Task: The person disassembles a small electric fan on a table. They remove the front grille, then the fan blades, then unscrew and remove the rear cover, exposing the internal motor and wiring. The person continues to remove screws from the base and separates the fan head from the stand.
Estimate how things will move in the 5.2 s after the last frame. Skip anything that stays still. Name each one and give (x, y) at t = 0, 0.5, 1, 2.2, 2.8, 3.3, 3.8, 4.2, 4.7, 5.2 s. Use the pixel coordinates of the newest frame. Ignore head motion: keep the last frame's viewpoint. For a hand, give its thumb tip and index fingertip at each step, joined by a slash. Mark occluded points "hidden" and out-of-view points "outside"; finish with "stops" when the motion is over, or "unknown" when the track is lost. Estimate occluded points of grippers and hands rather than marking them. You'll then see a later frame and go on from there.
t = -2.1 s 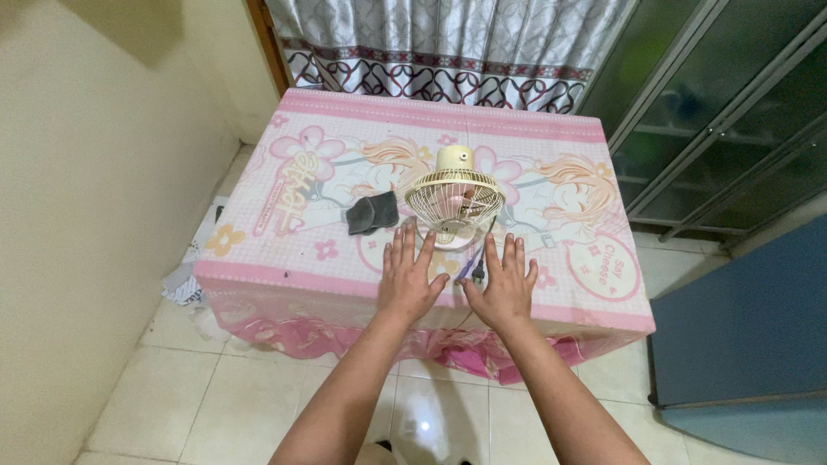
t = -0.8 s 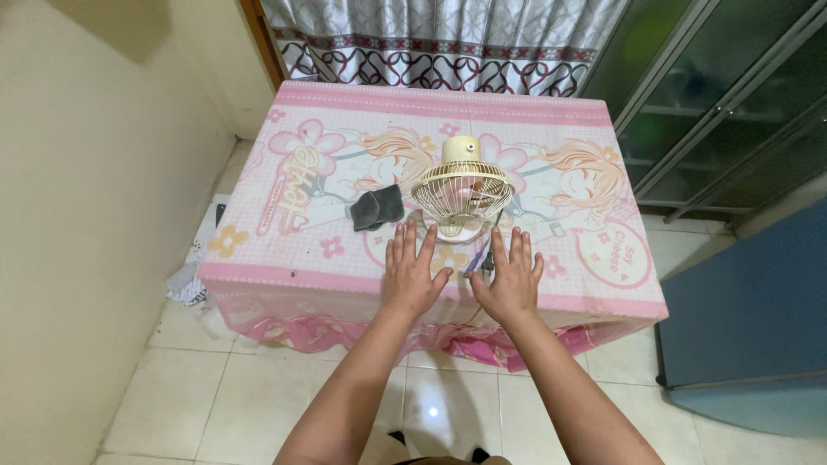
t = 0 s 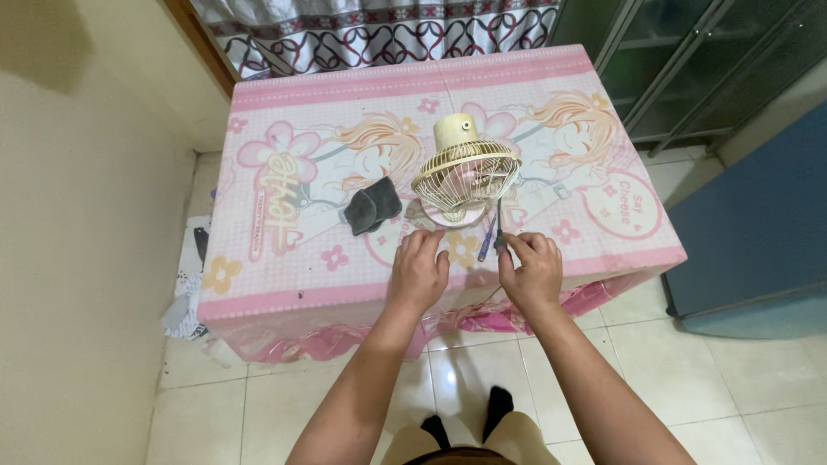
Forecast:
white wire front grille: (468, 183) (468, 183) (478, 172) (471, 167) (473, 163) (469, 159) (455, 169) (459, 197) (446, 223) (382, 263)
left hand: (444, 255)/(441, 232) (458, 227)/(426, 180) (472, 212)/(432, 164) (426, 191)/(427, 188) (482, 205)/(443, 174) (474, 194)/(447, 177) (462, 203)/(435, 187) (461, 218)/(432, 198) (392, 232)/(392, 226) (321, 267)/(336, 274)
right hand: (502, 249)/(504, 235) (494, 225)/(541, 171) (486, 207)/(491, 165) (510, 189)/(510, 176) (499, 188)/(504, 178) (475, 191)/(471, 168) (483, 199)/(492, 166) (489, 244)/(485, 231) (496, 244)/(490, 239) (468, 265)/(462, 260)

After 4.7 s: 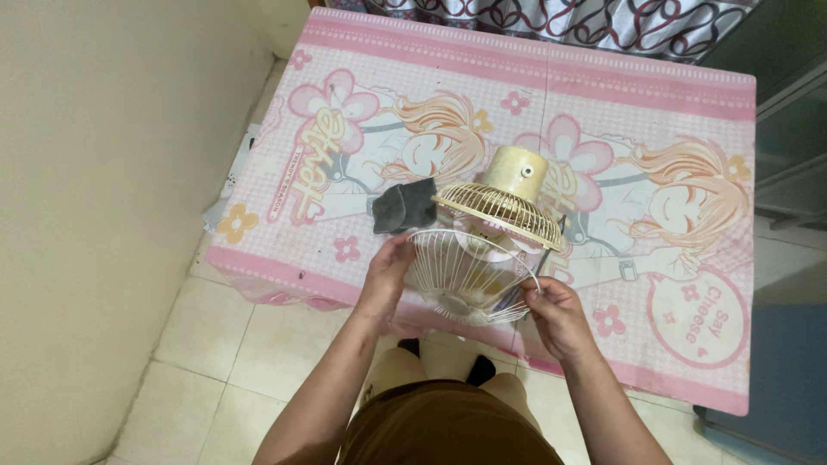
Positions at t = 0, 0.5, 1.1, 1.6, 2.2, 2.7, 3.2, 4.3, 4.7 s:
small cream and pink electric fan: (503, 208) (503, 208) (503, 208) (503, 208) (482, 222) (493, 214) (486, 237) (470, 263) (477, 261)
white wire front grille: (470, 276) (395, 270) (312, 242) stops
left hand: (410, 250)/(415, 237) (334, 246)/(349, 254) (257, 238)/(271, 253) (271, 229)/(277, 242) (393, 231)/(393, 197) (428, 205)/(435, 191) (434, 193)/(430, 181) (458, 229)/(456, 195) (482, 279)/(506, 221)
right hand: (529, 293)/(525, 285) (491, 294)/(489, 281) (513, 314)/(524, 301) (510, 298)/(552, 286) (525, 270)/(539, 245) (540, 249)/(536, 244) (541, 243)/(534, 257) (501, 295)/(515, 270) (487, 297)/(516, 259)

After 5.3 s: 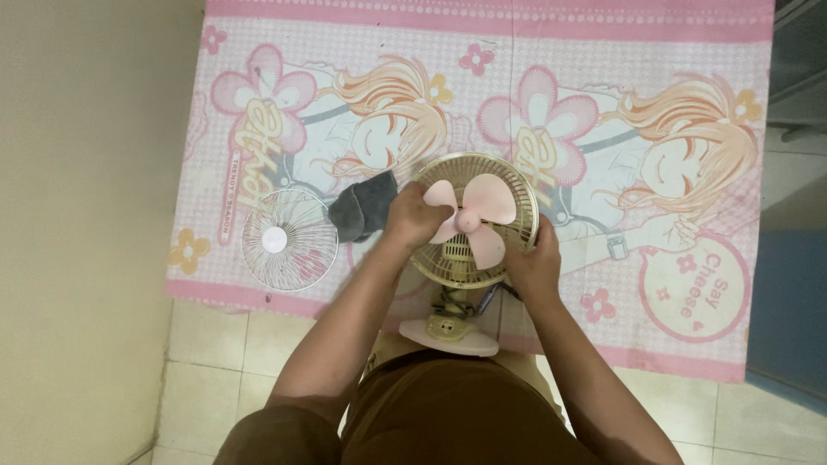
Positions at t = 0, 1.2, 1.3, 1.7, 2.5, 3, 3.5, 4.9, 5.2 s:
small cream and pink electric fan: (467, 245) (459, 251) (459, 252) (461, 255) (464, 257) (458, 256) (455, 250) (457, 226) (466, 202)
left hand: (449, 210)/(428, 193) (434, 214)/(440, 213) (433, 213)/(441, 214) (433, 215)/(443, 217) (438, 219)/(449, 224) (437, 223)/(444, 218) (442, 236)/(411, 213) (413, 243)/(420, 228) (423, 178)/(429, 161)
right hand: (505, 236)/(528, 215) (475, 242)/(474, 243) (473, 242)/(473, 243) (481, 247)/(477, 248) (484, 242)/(475, 245) (470, 244)/(464, 238) (494, 246)/(503, 227) (499, 250)/(496, 245) (495, 206)/(498, 185)

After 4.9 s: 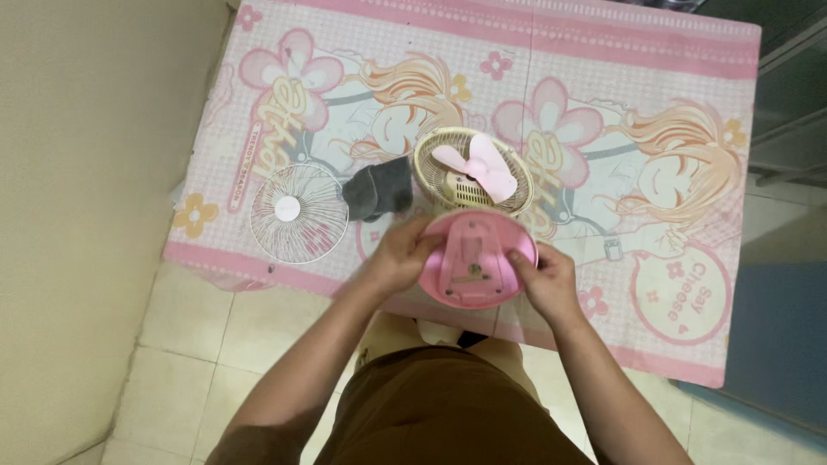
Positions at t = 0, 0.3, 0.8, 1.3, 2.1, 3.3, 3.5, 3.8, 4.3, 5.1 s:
small cream and pink electric fan: (476, 227) (488, 204) (487, 191) (485, 199) (489, 188) stops
purple-handled screwdriver: (492, 286) (492, 286) (492, 286) (488, 278) (468, 152) (499, 143) (505, 146) hidden hidden hidden
left hand: (437, 236)/(444, 223) (455, 174)/(460, 160) (485, 294)/(477, 288) (473, 290)/(473, 283) (449, 155)/(449, 139) (485, 147)/(479, 135) (487, 148)/(479, 137) (503, 149)/(496, 144) (494, 145)/(493, 134) (490, 150)/(501, 138)
right hand: (513, 254)/(510, 250) (516, 208)/(520, 191) (513, 193)/(517, 182) (505, 200)/(518, 173) (501, 198)/(502, 181) (496, 201)/(500, 187) stops

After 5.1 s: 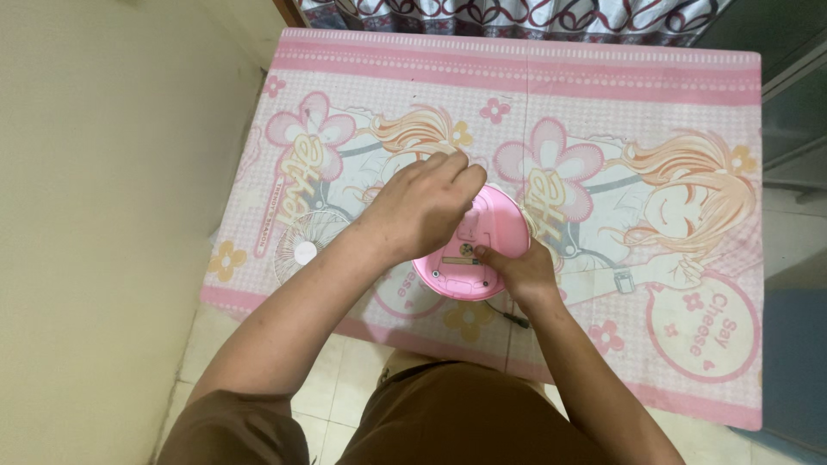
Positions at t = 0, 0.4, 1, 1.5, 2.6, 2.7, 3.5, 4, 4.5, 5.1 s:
small cream and pink electric fan: (472, 240) (471, 241) (469, 242) (473, 237) (477, 224) (478, 227) (478, 225) (476, 225) stops
left hand: (455, 200)/(463, 189) (477, 207)/(465, 190) (464, 197)/(459, 186) (467, 190)/(475, 181) (467, 180)/(466, 169) (481, 184)/(469, 169) (464, 179)/(474, 174) (459, 180)/(466, 174) (465, 185)/(465, 178) (473, 179)/(462, 167)
right hand: (478, 252)/(490, 237) (477, 251)/(487, 235) (477, 253)/(486, 236) (481, 246)/(485, 231) (483, 236)/(493, 227) (485, 238)/(494, 228) (488, 239)/(496, 220) (497, 234)/(497, 220) stops

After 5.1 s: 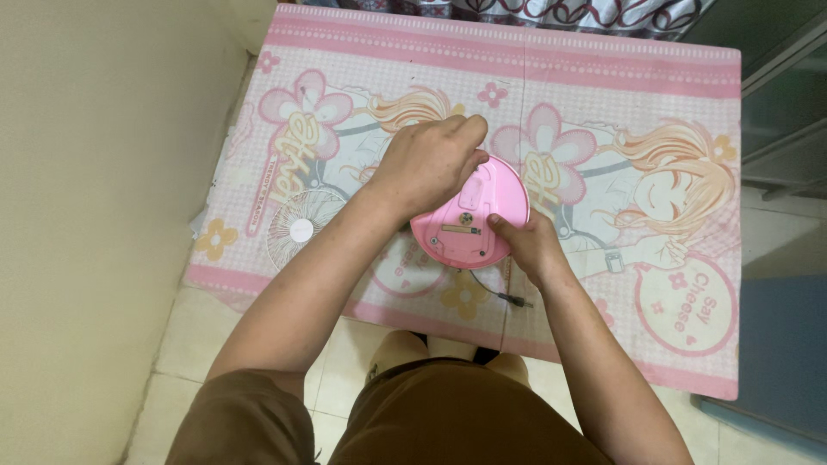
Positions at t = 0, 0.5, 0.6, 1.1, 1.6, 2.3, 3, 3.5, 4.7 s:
purple-handled screwdriver: (473, 167) (473, 165) (473, 165) hidden hidden hidden hidden hidden (463, 148)
left hand: (480, 157)/(470, 144) (471, 154)/(478, 139) (468, 154)/(476, 143) (474, 161)/(477, 145) (474, 164)/(481, 146) (472, 162)/(477, 146) (468, 153)/(478, 143) (482, 164)/(485, 141) (472, 151)/(473, 121)

